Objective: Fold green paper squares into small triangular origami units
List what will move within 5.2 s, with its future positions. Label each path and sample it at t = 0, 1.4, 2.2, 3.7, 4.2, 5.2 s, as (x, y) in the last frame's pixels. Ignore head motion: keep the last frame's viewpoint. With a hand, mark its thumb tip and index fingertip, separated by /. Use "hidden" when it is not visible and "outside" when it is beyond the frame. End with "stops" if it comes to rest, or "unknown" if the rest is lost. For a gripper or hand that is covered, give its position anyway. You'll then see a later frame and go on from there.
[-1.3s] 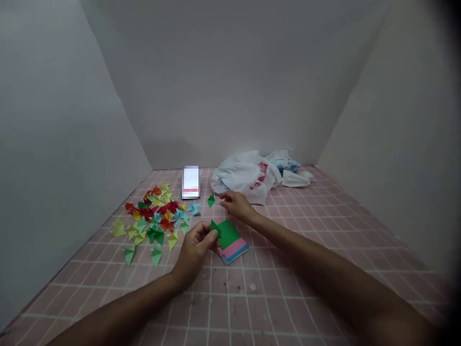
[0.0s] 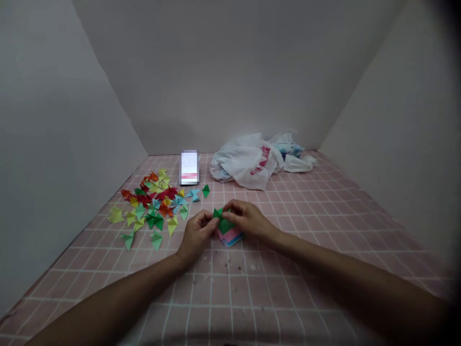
green origami paper with folded flaps: (218, 214) (226, 222) (227, 223) (228, 223) (228, 235) (228, 237)
left hand: (221, 219)/(217, 224) (230, 229)/(221, 227) (227, 230)/(221, 223) (224, 227)/(224, 227) (229, 230)/(223, 229) (227, 232)/(223, 230)
right hand: (222, 214)/(222, 216) (228, 229)/(233, 229) (228, 230)/(230, 220) (233, 220)/(232, 220) (227, 232)/(231, 233) (230, 233)/(232, 231)

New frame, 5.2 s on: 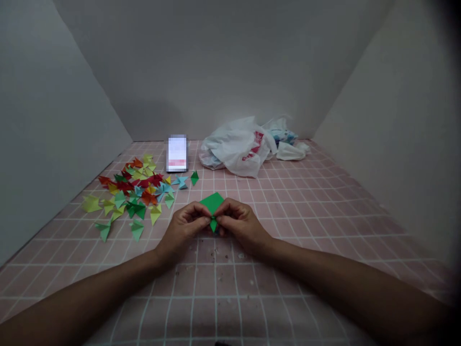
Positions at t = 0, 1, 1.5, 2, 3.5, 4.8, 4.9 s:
green origami paper with folded flaps: (213, 223) (213, 221) (215, 216) (214, 211) (212, 213) stops
left hand: (212, 218)/(208, 216) (214, 216)/(209, 221) (216, 214)/(211, 221) (215, 217)/(208, 218) (208, 205)/(209, 217) (208, 217)/(206, 220) (208, 218)/(206, 219)
right hand: (215, 219)/(218, 217) (213, 216)/(218, 222) (216, 209)/(219, 219) (214, 208)/(216, 218) (214, 216)/(220, 225) stops

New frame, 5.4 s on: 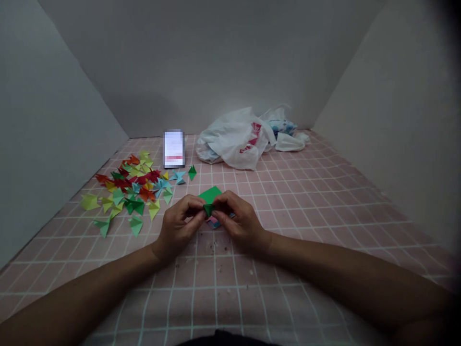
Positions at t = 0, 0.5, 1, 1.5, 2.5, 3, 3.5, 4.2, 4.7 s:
green origami paper with folded flaps: (208, 209) (206, 205) (203, 202) (202, 201) (208, 208) stops
left hand: (205, 212)/(204, 213) (204, 207)/(201, 205) (202, 202)/(196, 201) (203, 202)/(198, 199) (207, 211)/(207, 211) (207, 211)/(206, 211) (204, 209)/(205, 210) (205, 217)/(202, 219) (205, 218)/(203, 220)
right hand: (213, 211)/(213, 211) (216, 210)/(206, 208) (216, 214)/(200, 198) (218, 212)/(202, 201) (210, 215)/(213, 212) (211, 213)/(216, 215) (211, 208)/(217, 211) (212, 210)/(214, 207) (212, 212)/(214, 208)

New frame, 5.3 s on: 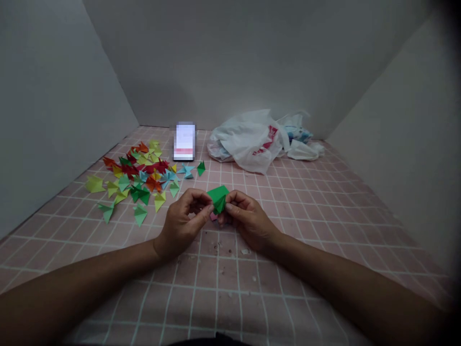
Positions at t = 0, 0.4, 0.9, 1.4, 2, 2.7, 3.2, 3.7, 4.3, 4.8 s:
left hand: (212, 207)/(210, 203) (216, 211)/(214, 207) (214, 209)/(214, 209) (216, 212)/(217, 211) (215, 212)/(220, 214) (211, 206)/(213, 209) (214, 209)/(216, 213) stops
right hand: (225, 205)/(226, 207) (222, 206)/(227, 209) (226, 212)/(221, 219) (222, 214)/(218, 211) (223, 212)/(220, 214) (229, 201)/(232, 206) (221, 212)/(220, 216) (221, 210)/(222, 215) (229, 201)/(233, 206) (224, 206)/(230, 205)

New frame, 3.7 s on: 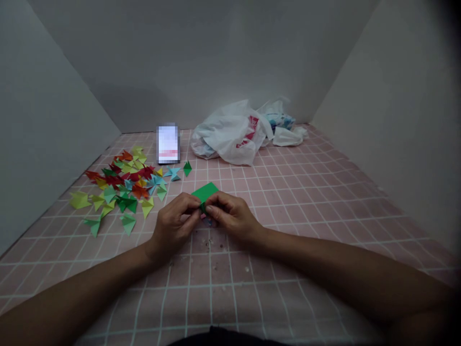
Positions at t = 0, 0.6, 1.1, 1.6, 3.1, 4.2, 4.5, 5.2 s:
left hand: (199, 208)/(202, 212) (197, 206)/(198, 211) (197, 209)/(200, 214) (197, 205)/(197, 206) (202, 208)/(197, 202) (207, 212)/(198, 209) (207, 211)/(198, 207) (209, 206)/(201, 206)
right hand: (206, 208)/(207, 213) (212, 198)/(217, 202) (208, 204)/(214, 201) (212, 204)/(217, 200) (201, 208)/(210, 209) (203, 218)/(208, 205) (206, 218)/(206, 203) (205, 215)/(207, 205)

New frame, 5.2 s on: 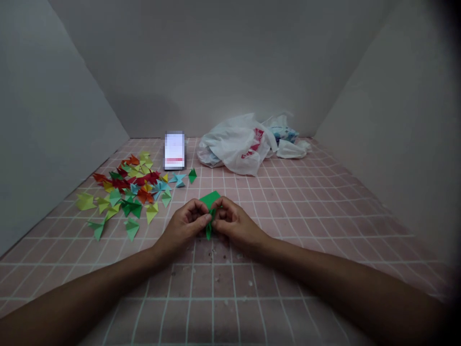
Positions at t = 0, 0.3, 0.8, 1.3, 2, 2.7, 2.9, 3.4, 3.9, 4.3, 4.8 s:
green origami paper with folded flaps: (209, 224) (208, 224) (207, 226) (206, 228) (205, 226) (207, 230) (207, 230) (207, 231) (207, 232) (206, 231) (214, 210)
right hand: (210, 223)/(212, 214) (209, 215)/(214, 215) (210, 215)/(215, 218) (211, 216)/(215, 224) (213, 212)/(217, 223) (211, 219)/(215, 223) (211, 219)/(214, 223) (211, 219)/(213, 224) (211, 219)/(215, 224) (210, 217)/(216, 227) (222, 204)/(226, 215)

